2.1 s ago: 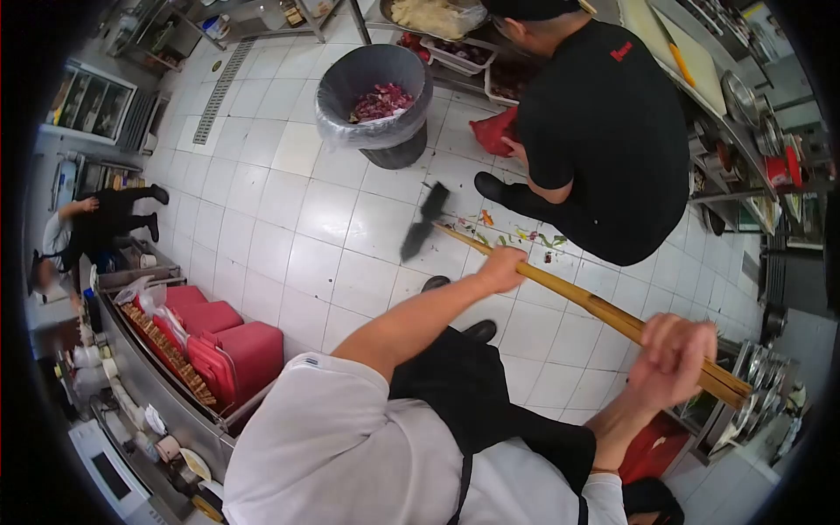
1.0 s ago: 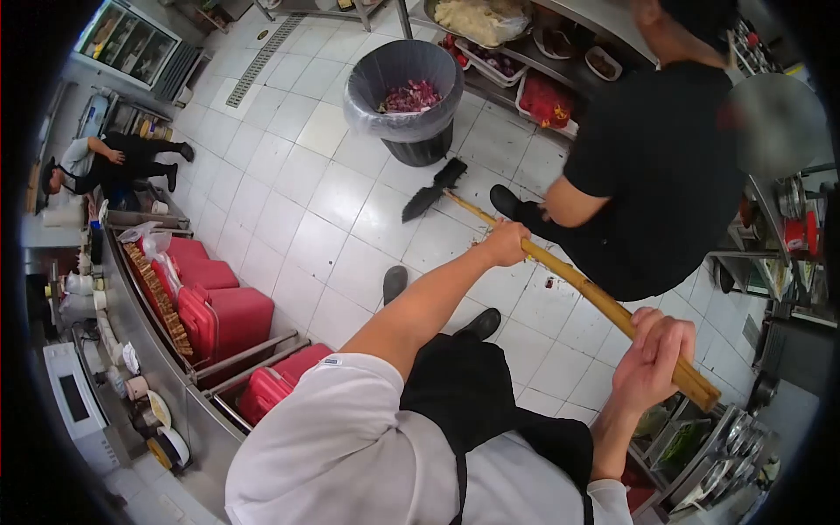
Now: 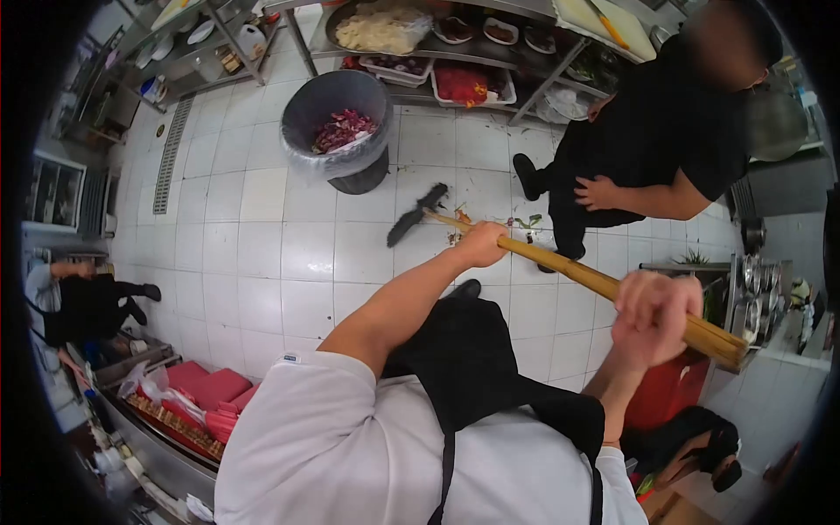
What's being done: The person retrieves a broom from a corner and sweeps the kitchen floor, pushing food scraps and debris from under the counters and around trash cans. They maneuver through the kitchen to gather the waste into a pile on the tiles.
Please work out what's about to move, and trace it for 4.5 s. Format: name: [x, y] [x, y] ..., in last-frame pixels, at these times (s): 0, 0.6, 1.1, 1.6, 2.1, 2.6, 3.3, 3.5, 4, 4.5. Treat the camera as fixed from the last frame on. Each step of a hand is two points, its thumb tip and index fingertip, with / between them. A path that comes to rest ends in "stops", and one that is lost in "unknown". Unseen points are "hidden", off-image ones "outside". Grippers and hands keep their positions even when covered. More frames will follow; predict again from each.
broom with bamboo handle and black bristles: [522, 249] [557, 203] [543, 135] [503, 103] [516, 95] [547, 104] [538, 138] [582, 152] [627, 207] [539, 138]
left hand: [506, 245]/[501, 244] [519, 207]/[516, 206] [514, 161]/[511, 160] [484, 136]/[479, 135] [498, 128]/[496, 123] [536, 145]/[533, 142] [508, 143]/[502, 140] [555, 163]/[550, 160] [608, 230]/[605, 225] [506, 161]/[502, 160]
right hand: [684, 294]/[665, 310] [662, 228]/[656, 239] [681, 155]/[672, 164] [614, 89]/[610, 98] [660, 96]/[655, 106] [666, 80]/[664, 92] [609, 158]/[605, 163] [654, 182]/[651, 185] [750, 275]/[746, 288] [641, 145]/[639, 160]

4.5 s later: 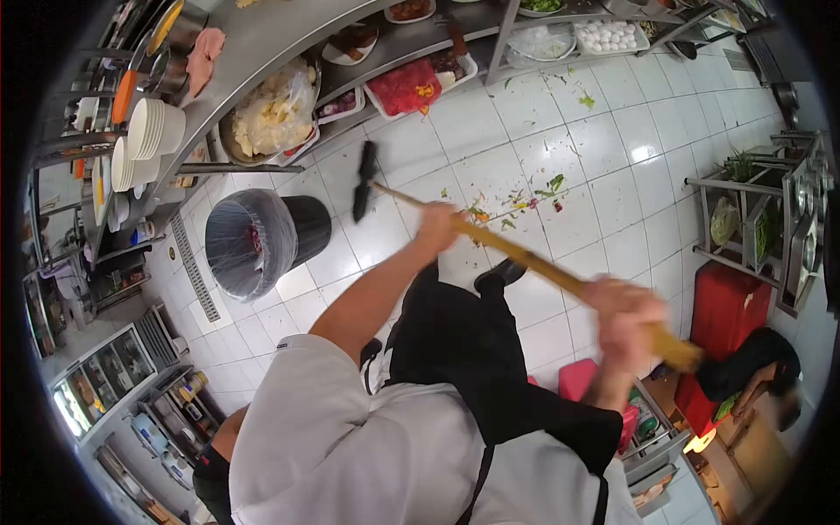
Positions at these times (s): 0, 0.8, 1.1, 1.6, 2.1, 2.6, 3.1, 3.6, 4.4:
broom with bamboo handle and black bristles: [483, 235] [372, 187] [435, 206] [507, 270] [628, 301] [581, 424] [615, 310] [720, 287] [706, 252]
left hand: [469, 221]/[464, 223] [368, 188]/[367, 189] [424, 197]/[421, 200] [467, 251]/[460, 252] [596, 263]/[593, 262] [546, 374]/[544, 375] [569, 288]/[565, 289] [672, 269]/[669, 269] [665, 227]/[666, 226]
right hand: [638, 321]/[632, 333] [386, 180]/[393, 208] [466, 194]/[478, 239] [624, 312]/[615, 322] [740, 370]/[732, 378] [681, 484]/[677, 478] [711, 319]/[706, 330] [817, 315]/[811, 317] [805, 298]/[798, 303]

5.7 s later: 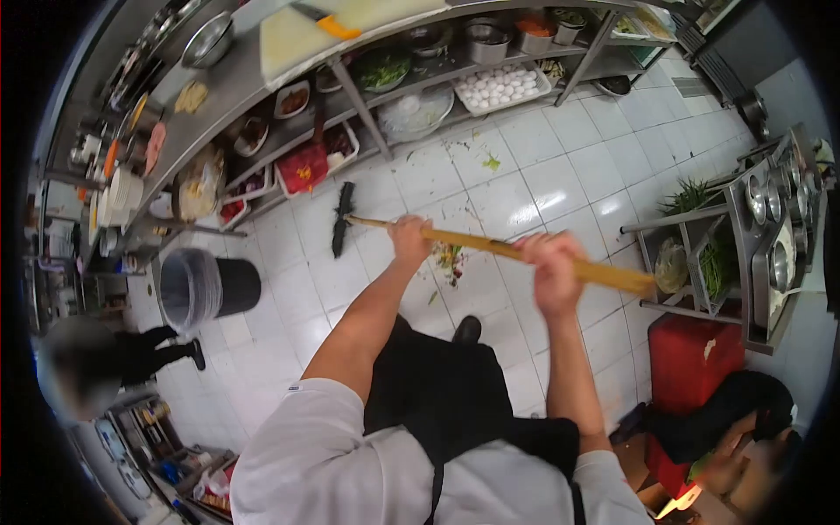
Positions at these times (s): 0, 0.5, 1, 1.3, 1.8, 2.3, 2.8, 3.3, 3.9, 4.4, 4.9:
broom with bamboo handle and black bristles: [457, 238] [530, 196] [504, 219] [498, 223] [476, 309] [468, 242] [464, 222] [438, 166] [480, 243] [489, 271] [406, 354]
left hand: [435, 226]/[431, 231] [522, 218]/[523, 218] [500, 213]/[493, 214] [501, 211]/[491, 209] [472, 306]/[472, 304] [462, 241]/[463, 235] [465, 263]/[464, 255] [442, 194]/[438, 186] [474, 248]/[467, 243] [493, 259]/[476, 261] [412, 302]/[401, 307]
right hand: [554, 250]/[551, 261] [691, 266]/[675, 287] [571, 305]/[558, 300] [525, 315]/[511, 306] [485, 480]/[473, 449] [449, 377]/[440, 381] [490, 345]/[455, 426] [450, 185]/[449, 217] [632, 394]/[634, 395] [594, 361]/[591, 371] [462, 503]/[476, 499]

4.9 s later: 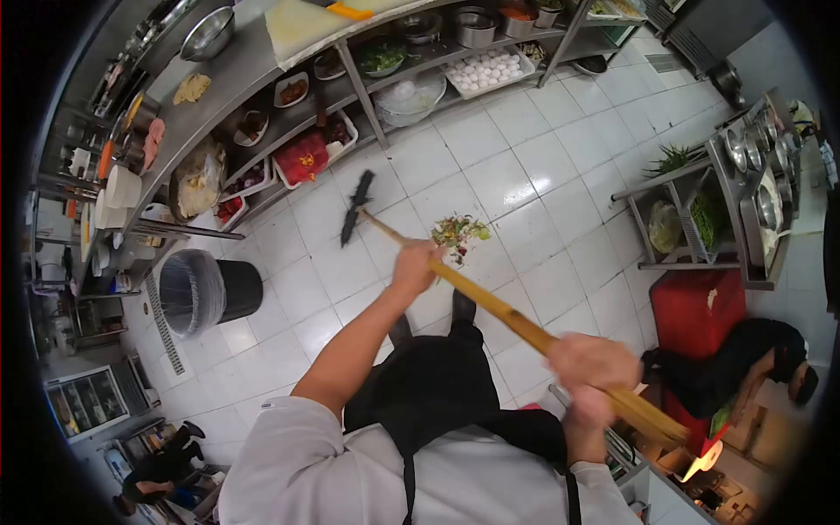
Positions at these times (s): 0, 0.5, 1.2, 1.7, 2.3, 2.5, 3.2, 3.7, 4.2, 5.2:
broom with bamboo handle and black bristles: [459, 282] [518, 286] [499, 298] [507, 234] [618, 212] [609, 187] [442, 210] [554, 197] [602, 201] [693, 168]
left hand: [444, 252]/[432, 260] [517, 287]/[507, 289] [484, 269]/[472, 267] [478, 200]/[470, 197] [591, 245]/[579, 231] [598, 220]/[593, 207] [449, 272]/[444, 255] [547, 236]/[544, 224] [576, 263]/[568, 249] [483, 102]/[474, 96]
right hand: [576, 388]/[580, 390] [706, 383]/[709, 376] [538, 400]/[549, 413] [567, 276]/[571, 292] [716, 270]/[720, 287] [622, 188]/[618, 200] [275, 103]/[292, 184] [553, 169]/[536, 178] [739, 149]/[711, 184] [762, 214]/[757, 222]

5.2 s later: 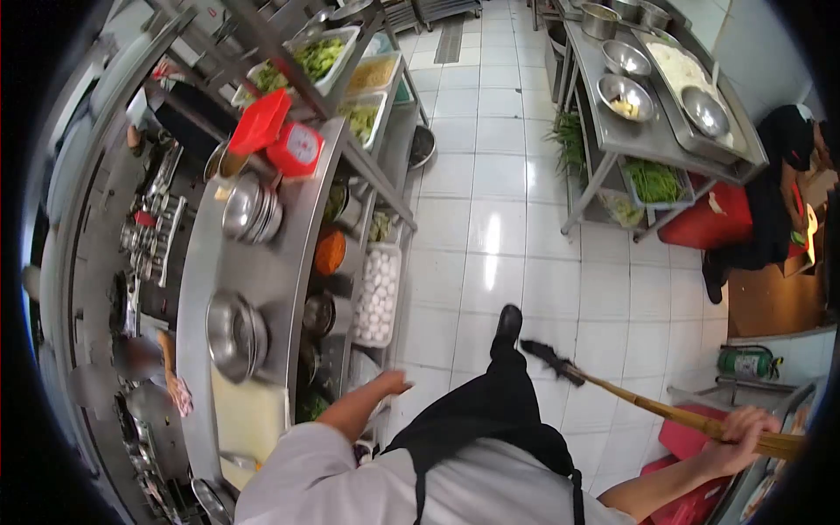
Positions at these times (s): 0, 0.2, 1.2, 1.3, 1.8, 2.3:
broom with bamboo handle and black bristles: [651, 406] [654, 293] [555, 17] [547, 14] outside outside
left hand: [414, 386]/[401, 380] [386, 401]/[369, 401] [435, 39]/[433, 45] [440, 34]/[437, 40] [433, 44]/[430, 53] [423, 27]/[421, 36]
right hand: [751, 417]/[745, 426] [681, 272]/[684, 282] [535, 23]/[538, 27] [531, 19]/[534, 22] outside outside

